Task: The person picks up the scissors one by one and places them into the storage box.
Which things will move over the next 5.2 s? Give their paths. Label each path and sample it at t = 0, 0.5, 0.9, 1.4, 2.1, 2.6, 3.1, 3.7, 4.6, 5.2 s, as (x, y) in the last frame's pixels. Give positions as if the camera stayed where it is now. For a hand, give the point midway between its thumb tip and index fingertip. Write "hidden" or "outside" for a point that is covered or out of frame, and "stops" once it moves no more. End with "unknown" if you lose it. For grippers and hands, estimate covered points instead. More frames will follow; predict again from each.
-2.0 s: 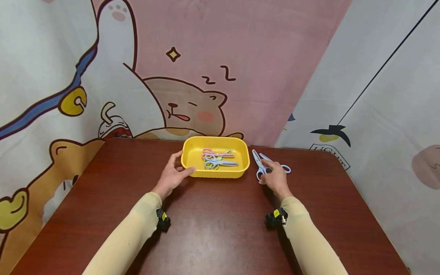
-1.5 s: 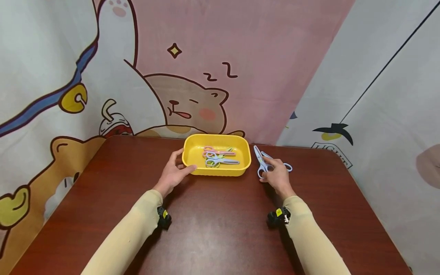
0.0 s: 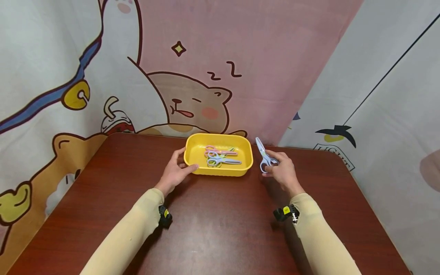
light blue scissors: (264, 155) (262, 153) (260, 151) (255, 150) (248, 149) (245, 149) (240, 149) (234, 150) (227, 149) (223, 150)
right hand: (271, 160) (269, 158) (267, 156) (261, 156) (256, 155) (254, 154) (249, 154) (243, 156) (237, 154) (233, 155)

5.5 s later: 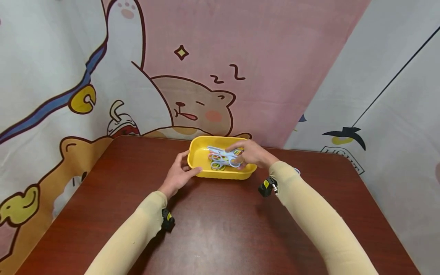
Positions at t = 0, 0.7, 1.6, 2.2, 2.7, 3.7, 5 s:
light blue scissors: (225, 154) (220, 157) (217, 160) (215, 163) (213, 165) stops
right hand: (235, 158) (230, 160) (227, 161) (223, 163) (222, 163) (226, 161) (242, 157)

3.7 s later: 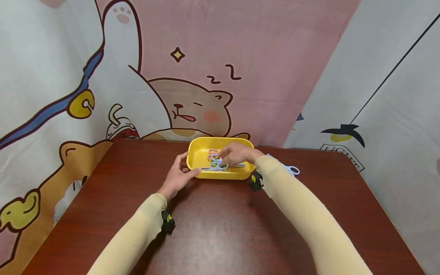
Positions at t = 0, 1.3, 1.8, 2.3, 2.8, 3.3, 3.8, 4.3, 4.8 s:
right hand: (225, 161) (240, 157) (249, 156) (256, 153) (264, 153) (272, 155) (279, 158) (287, 160) (294, 161)

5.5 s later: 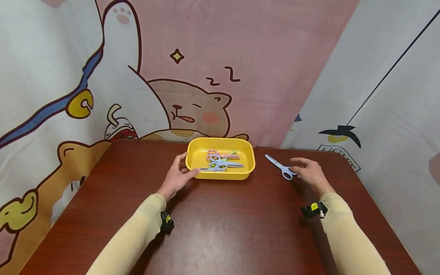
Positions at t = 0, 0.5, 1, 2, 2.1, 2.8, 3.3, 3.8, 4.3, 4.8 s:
right hand: (296, 165) (295, 167) (291, 170) stops

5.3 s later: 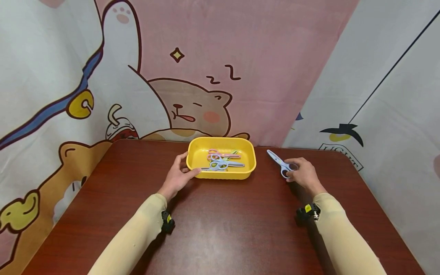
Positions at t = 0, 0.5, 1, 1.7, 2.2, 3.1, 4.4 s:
light blue scissors: (282, 163) (281, 161) (279, 158) (274, 156) (271, 154) (268, 154) (259, 152)
right hand: (292, 168) (290, 165) (288, 163) (284, 161) (281, 159) (277, 159) (268, 157)

